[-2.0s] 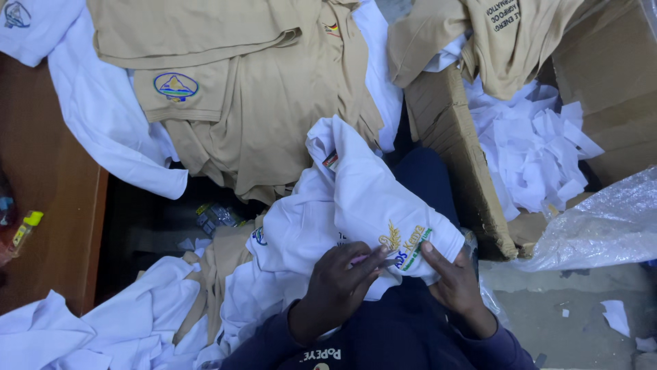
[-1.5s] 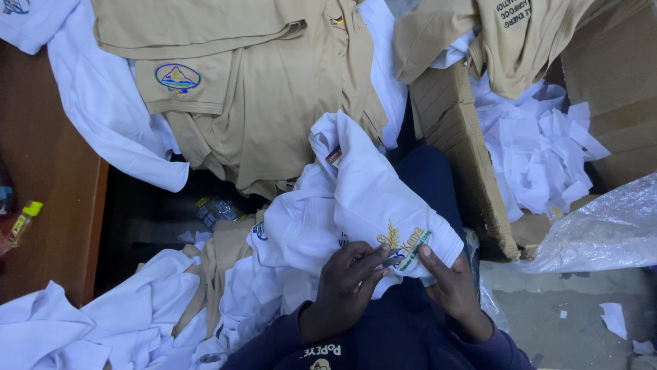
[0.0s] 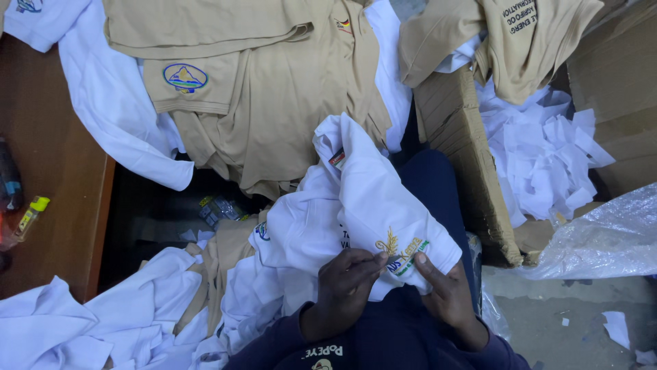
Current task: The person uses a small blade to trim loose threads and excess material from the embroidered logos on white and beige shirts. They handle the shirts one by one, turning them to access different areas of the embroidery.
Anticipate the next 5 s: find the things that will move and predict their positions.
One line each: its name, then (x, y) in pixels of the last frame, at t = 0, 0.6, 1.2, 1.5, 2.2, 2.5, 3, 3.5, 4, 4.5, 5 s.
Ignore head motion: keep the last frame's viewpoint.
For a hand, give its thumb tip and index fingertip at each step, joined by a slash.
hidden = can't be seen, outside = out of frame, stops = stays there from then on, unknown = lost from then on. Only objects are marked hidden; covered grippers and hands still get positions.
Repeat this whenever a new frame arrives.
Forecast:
left hand: (382, 265)/(386, 256) (382, 264)/(374, 242) (379, 261)/(378, 255) (382, 268)/(380, 252) (377, 265)/(379, 255) (377, 261)/(380, 256) (376, 266)/(380, 255) (377, 262)/(382, 255) (375, 261)/(377, 249) stops
right hand: (417, 252)/(410, 223) (414, 258)/(412, 224) (414, 261)/(410, 226) (416, 266)/(423, 242) (424, 251)/(421, 223) (417, 250)/(411, 227) (419, 253)/(414, 224) (414, 274)/(420, 252) (419, 255)/(410, 227) stops

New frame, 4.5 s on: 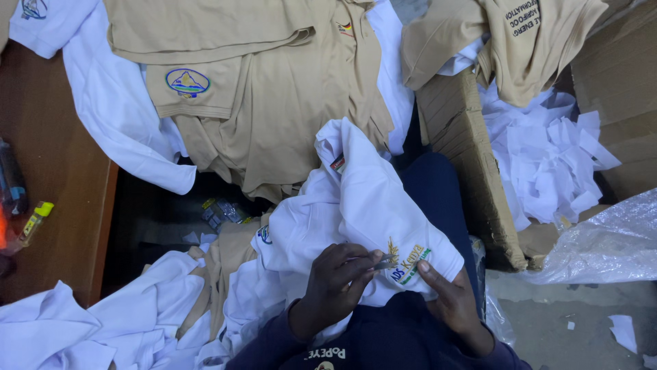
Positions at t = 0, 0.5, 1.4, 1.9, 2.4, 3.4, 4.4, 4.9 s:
left hand: (376, 268)/(380, 256) (374, 268)/(381, 256) (381, 267)/(383, 259) (377, 263)/(379, 255) (381, 267)/(383, 253) (374, 266)/(373, 250) stops
right hand: (420, 262)/(414, 233) (420, 263)/(415, 232) (415, 265)/(408, 237) (414, 267)/(413, 231) (415, 271)/(412, 239) (421, 268)/(413, 234) (419, 277)/(408, 261) (424, 278)/(417, 245)

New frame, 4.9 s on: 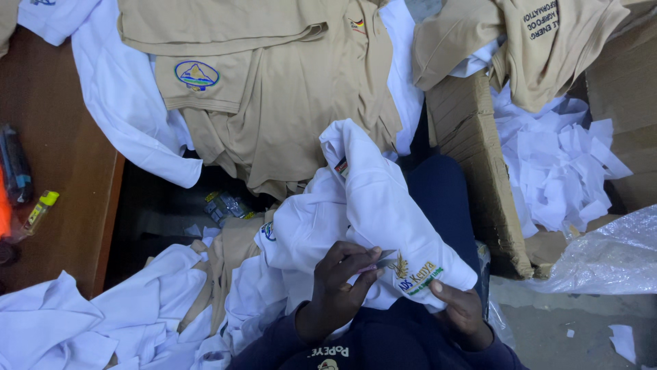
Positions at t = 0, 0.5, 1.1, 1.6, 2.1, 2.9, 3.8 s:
left hand: (381, 267)/(378, 253) (381, 264)/(381, 253) (381, 263)/(379, 253) (383, 268)/(381, 250) (397, 272)/(391, 256) (396, 267)/(388, 257) (406, 320)/(413, 307)
right hand: (431, 282)/(424, 248) (429, 283)/(420, 247) (430, 285)/(422, 255) (432, 274)/(429, 241) (432, 272)/(432, 238) (428, 270)/(419, 241) (435, 254)/(415, 237)

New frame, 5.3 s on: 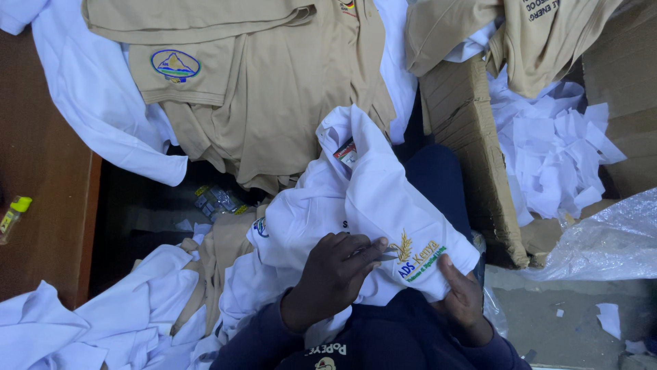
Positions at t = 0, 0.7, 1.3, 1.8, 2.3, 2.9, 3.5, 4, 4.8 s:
pink thread snips: (374, 253) (373, 255) (388, 272) stops
left hand: (376, 264)/(387, 241) (374, 258)/(386, 245) (401, 278)/(404, 255) (402, 278)/(407, 258) (398, 277)/(405, 258) (400, 279)/(406, 259) stops
right hand: (444, 265)/(437, 243) (438, 254)/(426, 242) (424, 250)/(424, 232) (423, 251)/(422, 231) (423, 252)/(419, 234) (423, 251)/(418, 235) (420, 254)/(413, 238) stops

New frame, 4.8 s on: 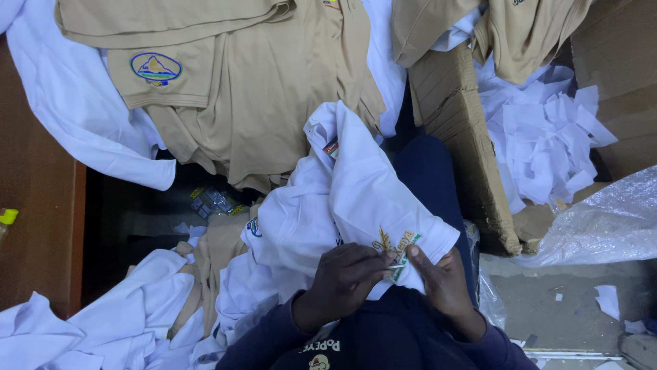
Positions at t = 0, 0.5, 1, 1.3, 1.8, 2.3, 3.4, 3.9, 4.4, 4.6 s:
left hand: (390, 270)/(393, 258) (385, 267)/(390, 257) (388, 269)/(390, 253) (389, 270)/(391, 252) (388, 268)/(394, 258) (386, 267)/(395, 256) (388, 266)/(396, 241) stops
right hand: (411, 247)/(403, 232) (410, 248)/(402, 230) (412, 247)/(402, 229) (412, 246)/(401, 232) (410, 247)/(400, 226) (412, 249)/(404, 227) (419, 246)/(408, 229) (416, 246)/(404, 239) stops

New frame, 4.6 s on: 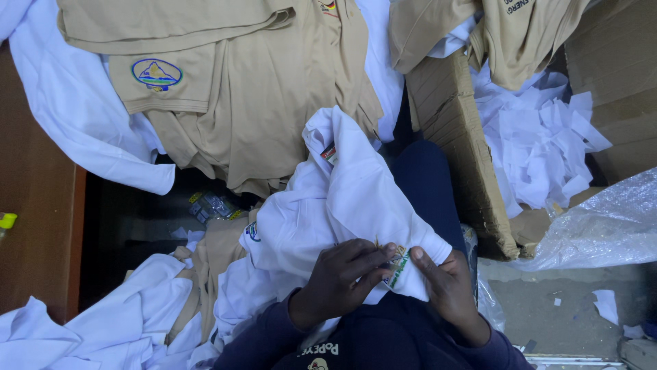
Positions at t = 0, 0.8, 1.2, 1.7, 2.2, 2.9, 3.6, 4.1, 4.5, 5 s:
white polo shirt with ADS Kenya logo: (350, 208) (349, 207) (349, 207) (349, 208) (352, 207) (353, 210) (424, 223) (435, 225) (377, 220) (345, 231)
pink thread snips: (381, 264) (377, 262) (378, 263) (376, 263) hidden hidden hidden hidden hidden (18, 301)
yellow lighter: (4, 226) (4, 226) (4, 226) (4, 226) (4, 226) (4, 226) (4, 226) (4, 226) (49, 201) (353, 323)
left hand: (388, 270)/(395, 248) (387, 267)/(394, 252) (382, 267)/(394, 254) (383, 264)/(390, 249) (398, 331)/(422, 330) (314, 221)/(313, 197) (293, 192)/(283, 168) (164, 162)/(159, 156) (60, 186)/(60, 180) (382, 311)/(383, 295)
right hand: (413, 251)/(400, 246) (410, 250)/(399, 249) (408, 250)/(396, 247) (408, 251)/(396, 249) (427, 236)/(406, 216) (428, 243)/(406, 227) (413, 205)/(408, 195) (434, 161)/(432, 155) (454, 243)/(441, 218) (426, 295)/(411, 244)

